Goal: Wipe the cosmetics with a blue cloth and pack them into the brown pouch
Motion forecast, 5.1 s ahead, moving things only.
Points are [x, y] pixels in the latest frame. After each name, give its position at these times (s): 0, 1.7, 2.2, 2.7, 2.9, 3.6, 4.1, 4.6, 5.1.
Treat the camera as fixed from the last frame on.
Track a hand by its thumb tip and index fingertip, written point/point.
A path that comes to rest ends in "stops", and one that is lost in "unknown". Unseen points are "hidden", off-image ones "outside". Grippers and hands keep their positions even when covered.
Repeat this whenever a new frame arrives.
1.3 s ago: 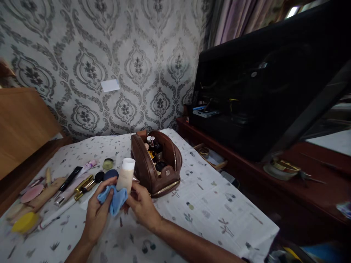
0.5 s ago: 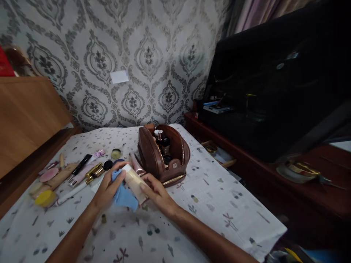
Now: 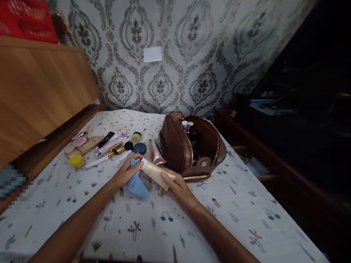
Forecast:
blue cloth: [137, 183] [137, 187] [135, 179] [136, 177] [136, 177] [134, 177] [134, 180] [140, 184] [143, 198]
cream tube with white cap: [157, 174] [148, 173] [155, 170] [156, 169] [156, 169] [155, 172] [153, 173] [151, 175] [157, 199]
left hand: [145, 163]/[144, 164] [166, 166]/[168, 161] [142, 165]/[144, 157] [144, 168]/[145, 158] [143, 166]/[144, 158] [140, 165]/[143, 159] [139, 166]/[143, 159] [144, 166]/[151, 159] [160, 195]/[162, 182]
right hand: [162, 172]/[153, 173] [158, 182]/[157, 170] [164, 173]/[160, 169] [161, 179]/[161, 167] [160, 179]/[161, 166] [163, 172]/[159, 167] [163, 176]/[161, 176] [161, 175]/[153, 178] [155, 188]/[153, 175]

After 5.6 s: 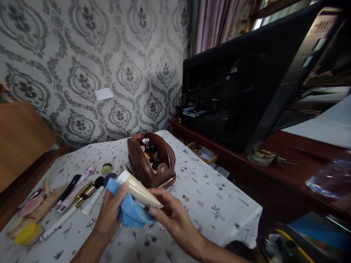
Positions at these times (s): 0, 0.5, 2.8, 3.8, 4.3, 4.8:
blue cloth: [131, 209] [138, 178] [140, 178] [112, 190] [133, 188] [129, 222]
cream tube with white cap: [138, 190] [168, 144] hidden hidden hidden hidden
metallic pink tube: [128, 179] [128, 179] [128, 179] [128, 179] [127, 174] [128, 193]
left hand: [127, 182]/[130, 181] [133, 169]/[149, 158] [132, 171]/[148, 157] [113, 174]/[113, 170] [125, 189]/[131, 174] [129, 213]/[133, 205]
right hand: [150, 210]/[145, 194] [176, 144]/[176, 153] [130, 138]/[132, 136] [139, 149]/[147, 158] [132, 201]/[134, 207] [129, 192]/[128, 198]

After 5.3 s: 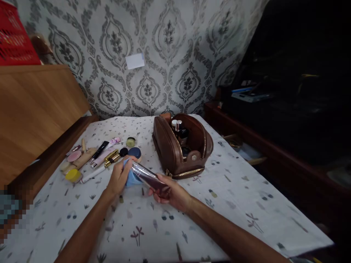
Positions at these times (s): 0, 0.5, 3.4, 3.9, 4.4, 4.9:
blue cloth: [132, 178] [129, 181] hidden [175, 167] [173, 167] [171, 168]
metallic pink tube: [149, 179] [144, 179] [314, 135] [234, 132] hidden hidden
left hand: [130, 158]/[137, 161] [130, 160]/[132, 169] unknown
right hand: [156, 173]/[146, 181] [153, 187]/[150, 172] [242, 159]/[232, 150] [202, 141]/[197, 137] [178, 136]/[172, 130] [182, 142]/[175, 138]

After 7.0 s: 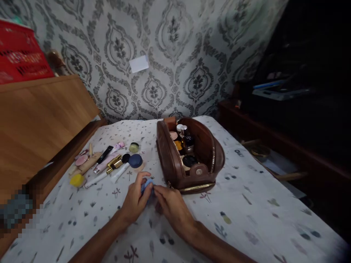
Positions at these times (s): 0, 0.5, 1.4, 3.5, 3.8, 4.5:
blue cloth: [147, 186] [112, 167] [102, 157] hidden [135, 204] hidden
black tube with silver cap: [104, 155] [104, 155] [104, 155] [127, 178] [149, 189] [224, 172]
left hand: [151, 183]/[151, 178] [112, 165]/[115, 163] [104, 158]/[101, 158] unknown
right hand: [154, 193]/[150, 200] [139, 199]/[150, 212] [137, 201]/[140, 211] [135, 207]/[147, 202] [159, 207]/[160, 177] [265, 195]/[269, 176]

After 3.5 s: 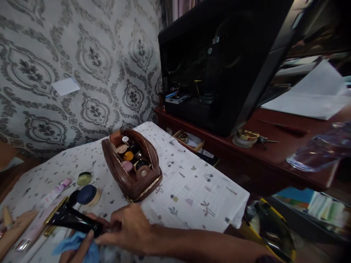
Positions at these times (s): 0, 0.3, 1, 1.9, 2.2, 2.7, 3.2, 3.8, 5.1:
blue cloth: hidden [94, 246] hidden [107, 190] [107, 191] [97, 168] [108, 167] [118, 167] [100, 180]
black tube with silver cap: [78, 221] [109, 216] [151, 164] hidden hidden [112, 132] [98, 141] [124, 150] [119, 149]
right hand: [89, 250]/[107, 233] [104, 232]/[104, 199] [162, 173]/[157, 161] [120, 150]/[112, 149] [125, 147]/[114, 143] [116, 136]/[106, 129] [121, 152]/[116, 135] [137, 143]/[135, 141] [124, 149]/[122, 151]

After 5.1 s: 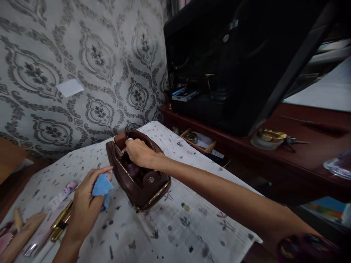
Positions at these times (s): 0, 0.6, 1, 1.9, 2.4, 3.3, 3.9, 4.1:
blue cloth: [103, 188] [103, 194] [104, 195] [105, 195] [101, 201] [95, 219] [83, 220] [72, 218]
left hand: [108, 179]/[113, 168] [108, 185]/[111, 175] [106, 190]/[112, 177] [109, 189]/[112, 178] [102, 199]/[108, 183] [92, 223]/[100, 204] [83, 219]/[88, 206] [75, 214]/[74, 198]
right hand: [129, 152]/[127, 154] [135, 154]/[128, 153] [128, 154]/[126, 156] [125, 162]/[123, 155] [130, 145]/[128, 150] [108, 259]/[106, 248] [99, 224]/[95, 222] [103, 218]/[100, 215]

